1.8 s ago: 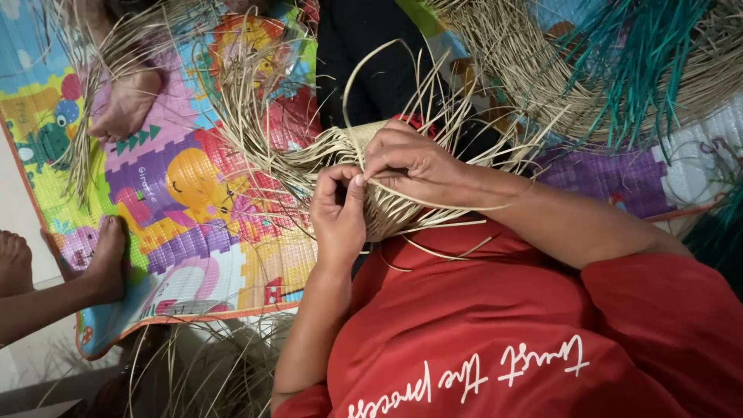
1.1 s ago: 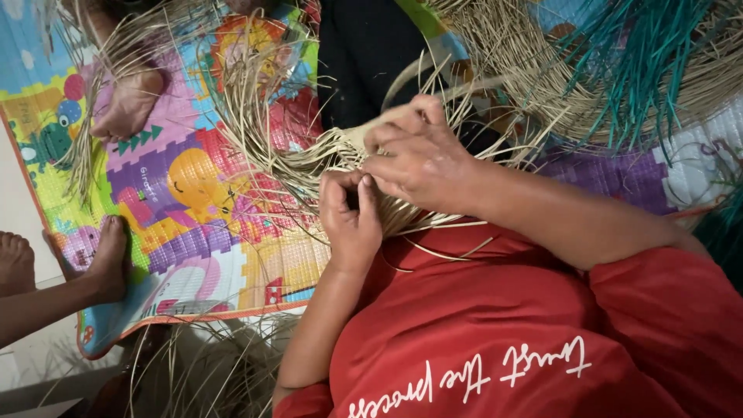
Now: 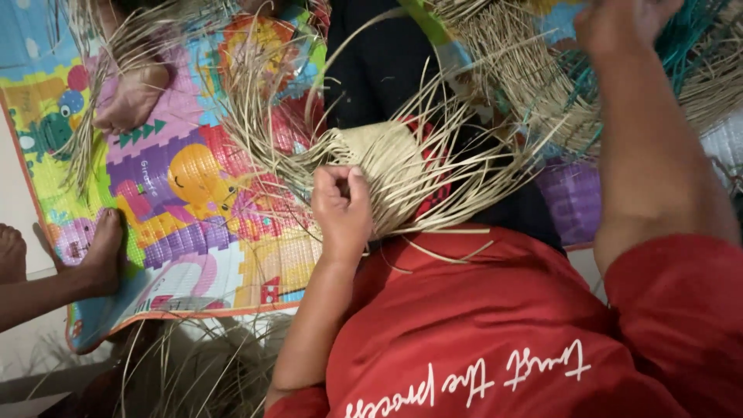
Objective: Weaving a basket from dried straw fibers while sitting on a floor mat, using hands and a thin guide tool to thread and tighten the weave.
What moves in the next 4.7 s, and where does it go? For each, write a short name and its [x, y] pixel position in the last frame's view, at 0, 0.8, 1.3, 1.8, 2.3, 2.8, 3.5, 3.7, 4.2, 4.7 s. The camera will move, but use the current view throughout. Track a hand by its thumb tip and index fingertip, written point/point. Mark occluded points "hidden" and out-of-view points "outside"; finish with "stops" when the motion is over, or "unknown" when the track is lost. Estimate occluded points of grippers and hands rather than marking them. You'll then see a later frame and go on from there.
partly woven straw basket: [374, 165] [380, 170] [384, 174] [396, 171] [396, 176] [383, 172] [381, 164] [377, 166] stops
left hand: [356, 172]/[352, 176] [364, 178]/[346, 179] [374, 195]/[360, 185] [443, 203]/[405, 196] [398, 208]/[372, 172] [397, 196]/[372, 171] [376, 202]/[372, 190] [383, 200]/[377, 197] [365, 219]/[364, 216] [182, 360]/[191, 360]
right hand: outside [393, 124]/[417, 120] [389, 137]/[389, 137] [404, 124]/[396, 135] [396, 143]/[393, 142] [410, 166]/[393, 172] [405, 178]/[399, 179] [399, 181]/[402, 176] [395, 183]/[405, 179] [398, 178]/[397, 175]

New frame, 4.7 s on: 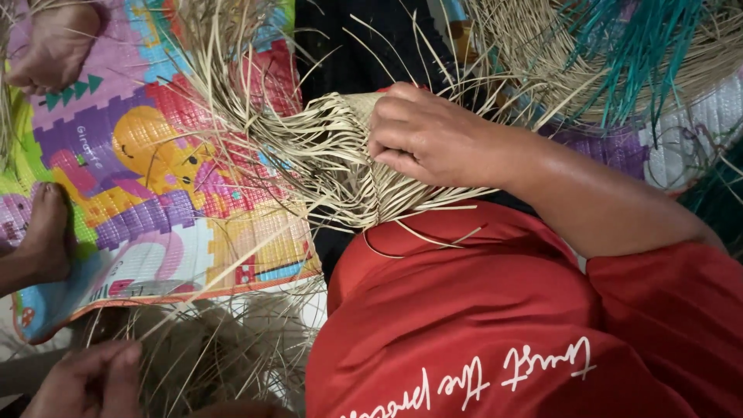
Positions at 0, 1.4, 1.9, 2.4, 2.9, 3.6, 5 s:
left hand: [137, 361]/[148, 359] [360, 170]/[361, 181] [356, 165]/[356, 183] [353, 178]/[344, 177] [371, 170]/[357, 164] [363, 165]/[357, 162] [365, 166]/[351, 160]
right hand: [382, 156]/[382, 152] [380, 157]/[388, 153] [378, 156]/[388, 149] [374, 154]/[386, 150] [376, 151]/[385, 145] [368, 159]/[361, 150] [354, 154]/[362, 154]

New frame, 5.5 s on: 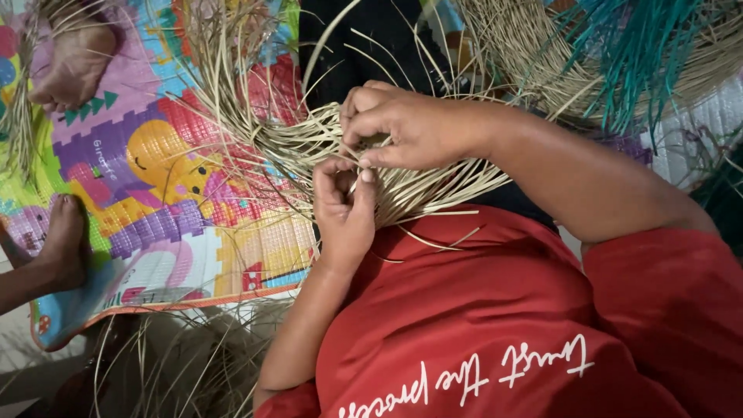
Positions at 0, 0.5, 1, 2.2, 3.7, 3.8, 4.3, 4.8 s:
partly woven straw basket: [360, 153] [360, 150] [364, 152] [368, 160] [376, 147] [375, 150] [363, 152] [361, 157]
left hand: [368, 174]/[353, 168] [363, 171]/[352, 165] [357, 166]/[343, 165] [371, 165]/[364, 166] [359, 162]/[351, 163] [359, 161]/[353, 163] [346, 172]/[346, 161] [347, 172]/[342, 147]
right hand: [365, 165]/[361, 156] [351, 163]/[366, 157] [371, 152]/[365, 155] [368, 155]/[367, 167] [550, 18]/[553, 8] [453, 65]/[448, 46] [373, 147]/[371, 146] [373, 148]/[370, 149]

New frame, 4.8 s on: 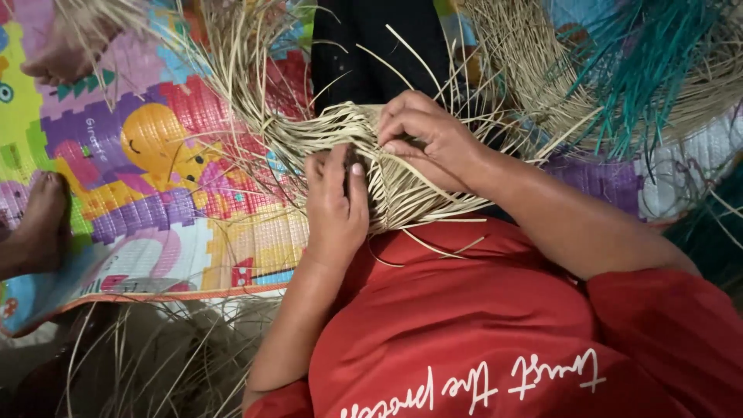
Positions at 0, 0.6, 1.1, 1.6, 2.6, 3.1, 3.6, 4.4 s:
left hand: [356, 167]/[353, 142] [271, 118]/[277, 118] outside [329, 167]/[334, 164] [373, 160]/[366, 157] [366, 159]/[360, 158] [361, 159]/[366, 161] [374, 158]/[374, 164]
right hand: [384, 146]/[381, 146] [386, 148]/[381, 148] [383, 148]/[378, 145] [374, 141]/[371, 144] [376, 149]/[379, 152] [352, 145]/[363, 147] [377, 153]/[377, 155] [382, 155]/[389, 147]

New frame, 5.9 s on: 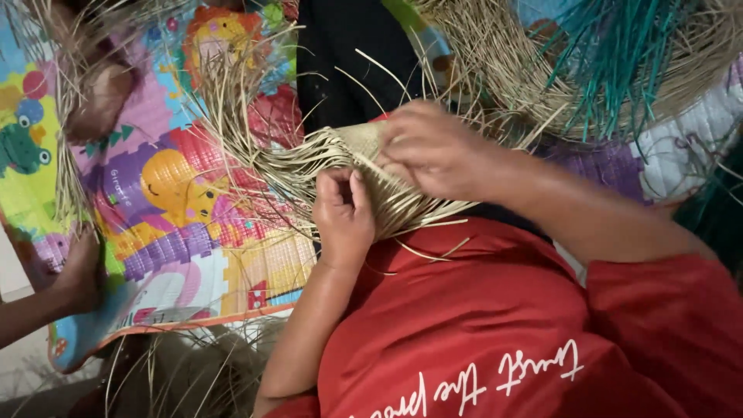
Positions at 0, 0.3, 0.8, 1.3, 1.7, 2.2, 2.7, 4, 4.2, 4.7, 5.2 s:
partly woven straw basket: [362, 163] [357, 166] [357, 170] [348, 175] [350, 171] [353, 170] [357, 176] stops
left hand: [353, 174]/[352, 177] [351, 180]/[351, 174] [335, 245]/[333, 242] [314, 206]/[324, 196] [323, 173]/[331, 182] [335, 179]/[340, 180] [315, 111]/[285, 48] [346, 178]/[343, 182] [349, 178]/[350, 182] [347, 176]/[349, 181] [346, 173]/[345, 177]
right hand: [395, 161]/[386, 163] [367, 159]/[363, 159] [366, 159]/[362, 159] [365, 161]/[358, 162] [362, 160]/[357, 159] [362, 158]/[358, 160] [362, 180]/[356, 160] [353, 160]/[350, 158] [359, 162]/[349, 159] [353, 173]/[356, 170] [352, 171]/[352, 172]

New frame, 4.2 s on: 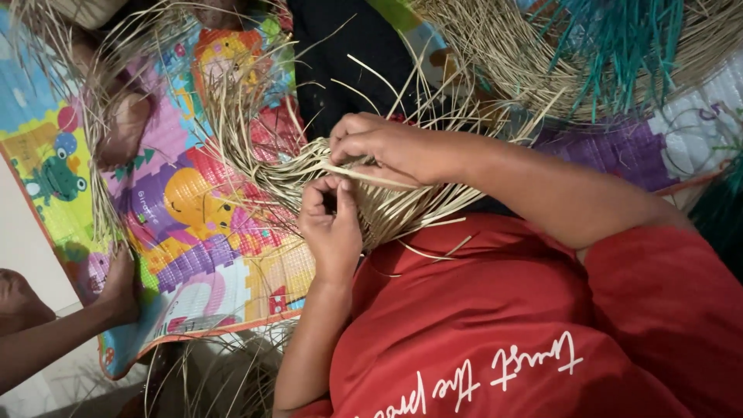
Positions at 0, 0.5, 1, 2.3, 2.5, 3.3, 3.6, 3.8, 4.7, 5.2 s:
left hand: [349, 184]/[349, 188] [346, 182]/[348, 187] [346, 180]/[345, 184] [341, 177]/[340, 181] [340, 177]/[338, 180] [347, 176]/[345, 179] [342, 175]/[340, 176] [343, 179]/[342, 176] [339, 182]/[341, 183] [344, 182]/[342, 182]
right hand: [354, 169]/[345, 167] [351, 180]/[355, 176] [349, 178]/[350, 178] [384, 132]/[385, 131] [438, 66]/[435, 72] outside [356, 158]/[349, 154] [353, 159]/[352, 154] [350, 158]/[358, 155] [351, 165]/[354, 156]

